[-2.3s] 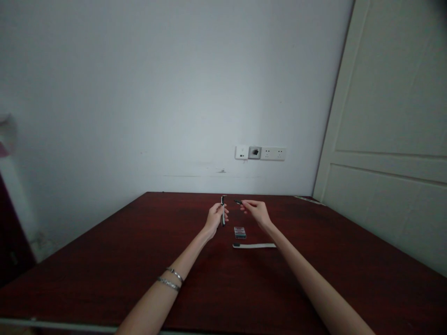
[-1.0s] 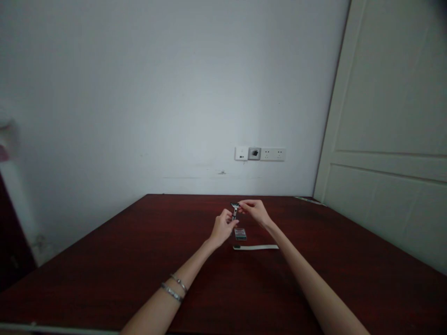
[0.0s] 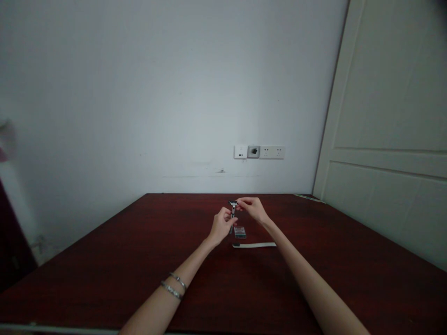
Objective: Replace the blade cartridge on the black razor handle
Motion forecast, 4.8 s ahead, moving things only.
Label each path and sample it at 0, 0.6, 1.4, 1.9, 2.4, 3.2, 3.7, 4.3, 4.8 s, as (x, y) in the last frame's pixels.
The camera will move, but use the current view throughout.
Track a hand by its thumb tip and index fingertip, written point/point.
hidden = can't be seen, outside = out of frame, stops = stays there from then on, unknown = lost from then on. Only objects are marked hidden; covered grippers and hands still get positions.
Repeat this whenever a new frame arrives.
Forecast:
black and silver razor handle: (233, 215) (233, 215) (233, 215) (232, 215) (232, 214) (227, 214) (222, 212) (224, 216) (226, 227)
razor blade cartridge: (233, 202) (233, 203) (233, 203) (233, 203) (233, 202) (230, 199) (223, 195) (224, 201) (225, 215)
left hand: (237, 219)/(232, 216) (237, 219)/(232, 217) (237, 218)/(231, 217) (237, 219)/(231, 217) (236, 218)/(231, 216) (231, 212)/(228, 211) (224, 205)/(226, 206) (224, 211)/(227, 215) (216, 228)/(216, 220)
right hand: (237, 201)/(235, 203) (237, 202)/(235, 205) (238, 203)/(236, 207) (238, 203)/(237, 209) (238, 203)/(238, 210) (239, 200)/(236, 202) (224, 220)/(230, 227) (223, 225)/(226, 227) (225, 233)/(227, 230)

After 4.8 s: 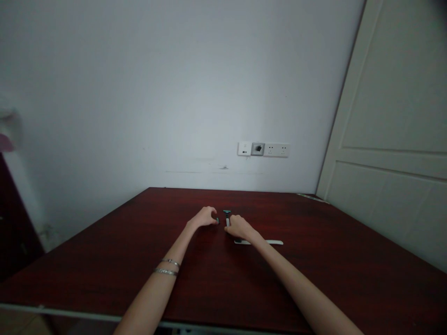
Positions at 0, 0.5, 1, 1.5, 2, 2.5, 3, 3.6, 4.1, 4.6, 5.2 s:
razor blade cartridge: (217, 221) (216, 220) (216, 218) (223, 210) (232, 208) (233, 210) (234, 210) (236, 208) (235, 205) (232, 212) (231, 218)
left hand: (217, 223)/(218, 216) (218, 224)/(219, 217) (217, 223)/(220, 214) (225, 215)/(223, 200) (231, 213)/(230, 192) (232, 215)/(233, 193) (232, 215)/(234, 195) (234, 213)/(232, 198) (235, 210)/(234, 210) (229, 217)/(228, 219) (227, 219)/(228, 222)
right hand: (226, 229)/(229, 226) (225, 231)/(228, 227) (230, 219)/(234, 226) (238, 211)/(235, 212) (236, 208)/(234, 209) (235, 209)/(232, 211) (235, 210)/(233, 211) (236, 207)/(235, 210) (235, 204)/(235, 205) (236, 208)/(234, 207) (236, 218)/(234, 219)

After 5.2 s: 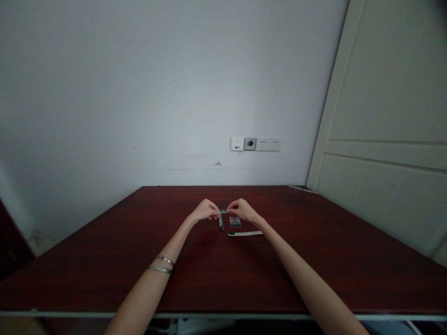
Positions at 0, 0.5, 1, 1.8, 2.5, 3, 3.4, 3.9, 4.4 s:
black and silver razor handle: (221, 221) (221, 221) (221, 221) (221, 221) (221, 221) (219, 219) (220, 220) (226, 210) (282, 207)
razor blade cartridge: hidden hidden (217, 209) (217, 209) (217, 209) (217, 208) (217, 209) (222, 201) (275, 200)
razor blade cartridge: (223, 212) (235, 216) (234, 219) hidden hidden hidden hidden hidden hidden
left hand: (220, 214)/(221, 216) (231, 219)/(231, 212) (232, 226)/(234, 218) (219, 206)/(220, 206) (216, 217)/(213, 222) (202, 198)/(202, 204) (204, 197)/(203, 202) (215, 197)/(214, 200) (235, 223)/(236, 214)
right hand: (229, 211)/(227, 213) (241, 214)/(239, 216) (240, 219)/(238, 221) (244, 218)/(241, 219) (251, 227)/(247, 226) (220, 217)/(222, 215) (219, 220)/(220, 215) (223, 213)/(225, 209) (278, 209)/(279, 209)

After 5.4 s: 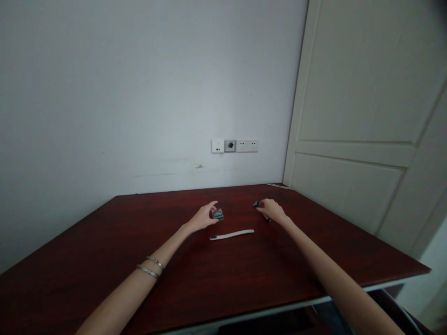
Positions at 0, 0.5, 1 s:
clear plastic cartridge case: (218, 215) (231, 217) (242, 215)
left hand: (217, 221)/(218, 202) (232, 225)/(232, 199) (236, 228)/(236, 206)
right hand: (258, 209)/(259, 207) (238, 226)/(235, 215) (249, 222)/(245, 211)

